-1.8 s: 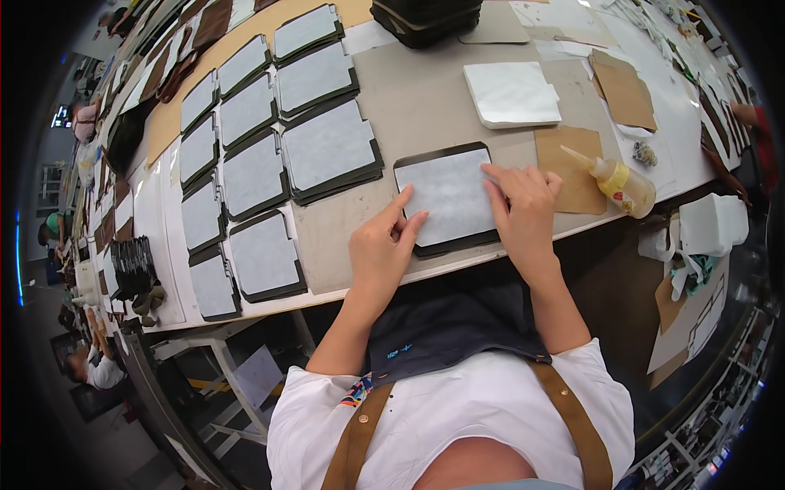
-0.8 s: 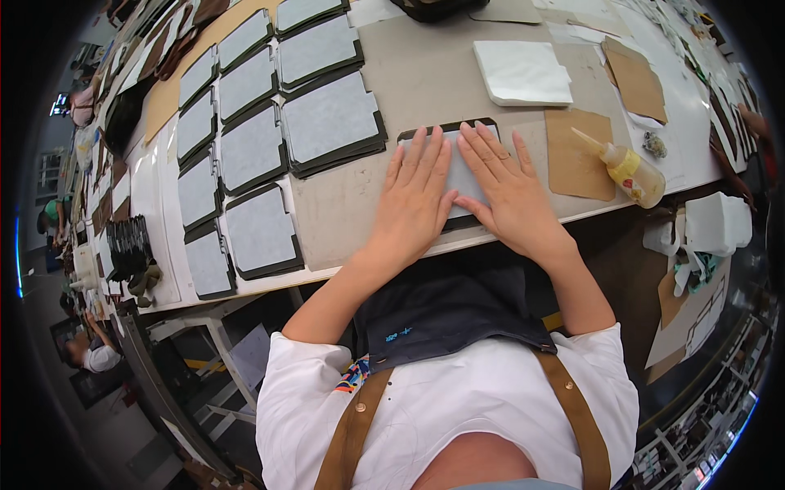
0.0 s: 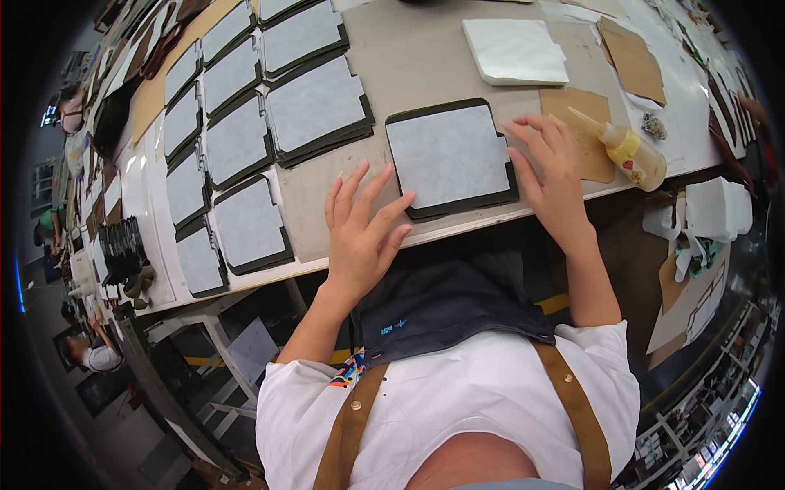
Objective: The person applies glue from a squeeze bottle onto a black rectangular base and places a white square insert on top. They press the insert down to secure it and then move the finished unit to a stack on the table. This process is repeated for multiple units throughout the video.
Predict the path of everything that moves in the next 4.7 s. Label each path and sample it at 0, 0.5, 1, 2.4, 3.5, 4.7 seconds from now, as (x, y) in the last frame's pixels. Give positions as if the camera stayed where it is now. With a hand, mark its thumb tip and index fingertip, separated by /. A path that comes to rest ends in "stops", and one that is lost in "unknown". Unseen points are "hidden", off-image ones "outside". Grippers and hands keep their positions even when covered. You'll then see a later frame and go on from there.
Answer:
black base with white insert: (450, 158) (449, 159) (381, 150) (204, 258) (196, 260) (196, 260)
glue squeeze bottle: (633, 156) (633, 156) (633, 156) (630, 150) (618, 150) (577, 150)
left hand: (407, 225)/(410, 196) (394, 214)/(400, 201) (337, 167)/(332, 161) (172, 263)/(177, 256) (304, 184)/(290, 190) (344, 187)/(338, 189)
right hand: (514, 155)/(509, 128) (461, 119)/(453, 104) (513, 112)/(513, 90) (647, 148)/(659, 138) (637, 169)/(666, 142) (578, 161)/(626, 135)

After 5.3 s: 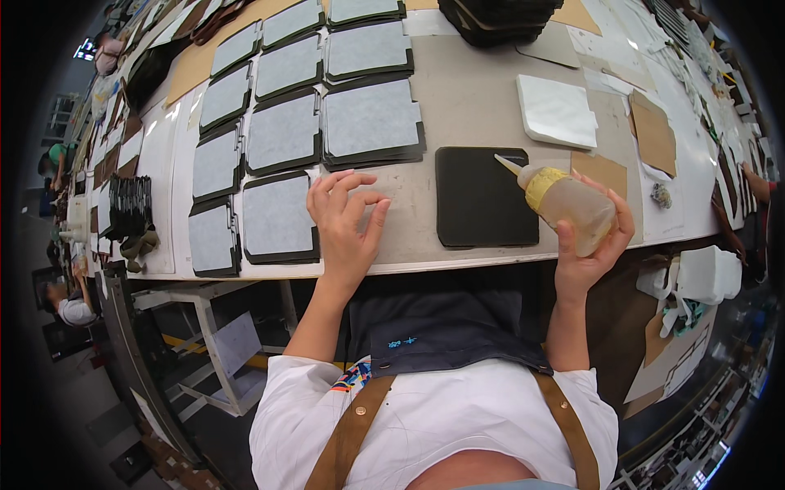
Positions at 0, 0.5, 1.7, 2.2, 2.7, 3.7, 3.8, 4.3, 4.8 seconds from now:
glue squeeze bottle: (565, 205) (514, 196) (529, 199) (618, 158) (610, 157) (617, 196) (617, 200) (612, 199) (625, 239)
right hand: (553, 219)/(612, 191) (495, 220)/(559, 171) (554, 211)/(548, 138) (654, 169)/(641, 130) (636, 170)/(633, 125) (642, 220)/(645, 157) (642, 225)/(645, 161) (638, 227)/(637, 157) (662, 256)/(645, 211)

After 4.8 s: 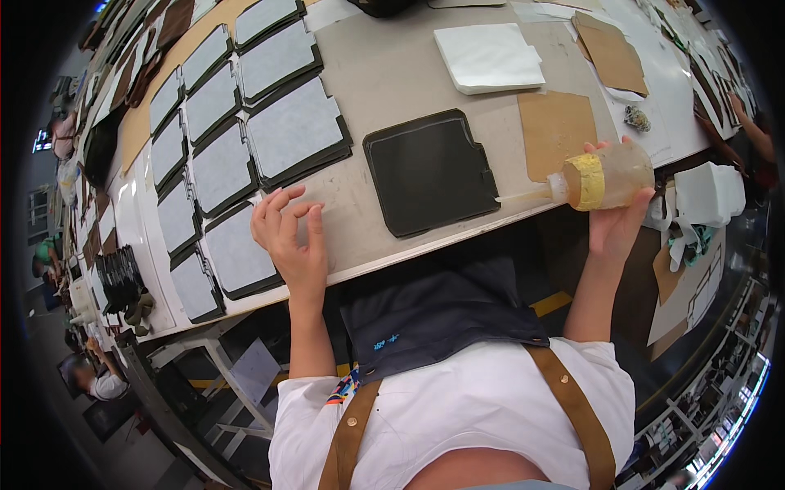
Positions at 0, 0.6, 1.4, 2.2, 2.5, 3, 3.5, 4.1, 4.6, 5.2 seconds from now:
glue squeeze bottle: (604, 178) (572, 255) (489, 268) (615, 153) stops
thin white square insert: (488, 55) (488, 55) (488, 55) (488, 55) (485, 50) (621, 41) (442, 145) (433, 188) (431, 171) (429, 169)
left hand: (318, 208)/(314, 210) (317, 206)/(314, 207) (322, 205)/(317, 207) (363, 180)/(360, 167) (451, 122)/(454, 96) (458, 103)/(458, 75) (394, 127)/(425, 117) (377, 168)/(388, 152) (394, 189)/(384, 154) (398, 187)/(387, 161)
right hand: (650, 191)/(621, 140) (567, 286)/(629, 246) (484, 317)/(566, 244) (491, 91)/(487, 76) (482, 76)/(492, 78) (653, 65)/(647, 65) (457, 197)/(471, 162) (472, 178)/(475, 172) (467, 158)/(480, 155) (467, 154)/(479, 150)

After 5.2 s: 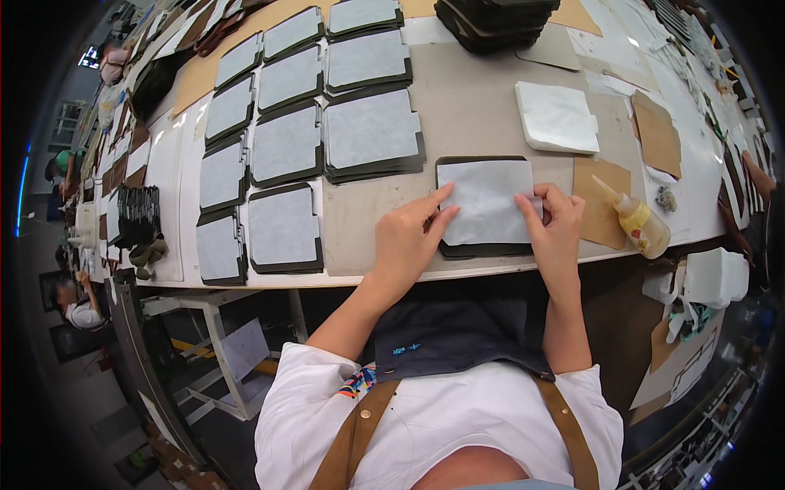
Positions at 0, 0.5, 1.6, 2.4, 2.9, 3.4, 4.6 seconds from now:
left hand: (453, 211)/(448, 185) (451, 211)/(447, 186) (447, 214)/(443, 171) (445, 287)/(453, 222) (424, 267)/(425, 242) (412, 257)/(421, 246) (427, 252)/(438, 241)
right hand: (520, 198)/(531, 197) (520, 199)/(524, 183) (522, 209)/(532, 174) (504, 272)/(531, 203) (503, 251)/(507, 248) (512, 256)/(510, 252) (512, 256)/(512, 255)

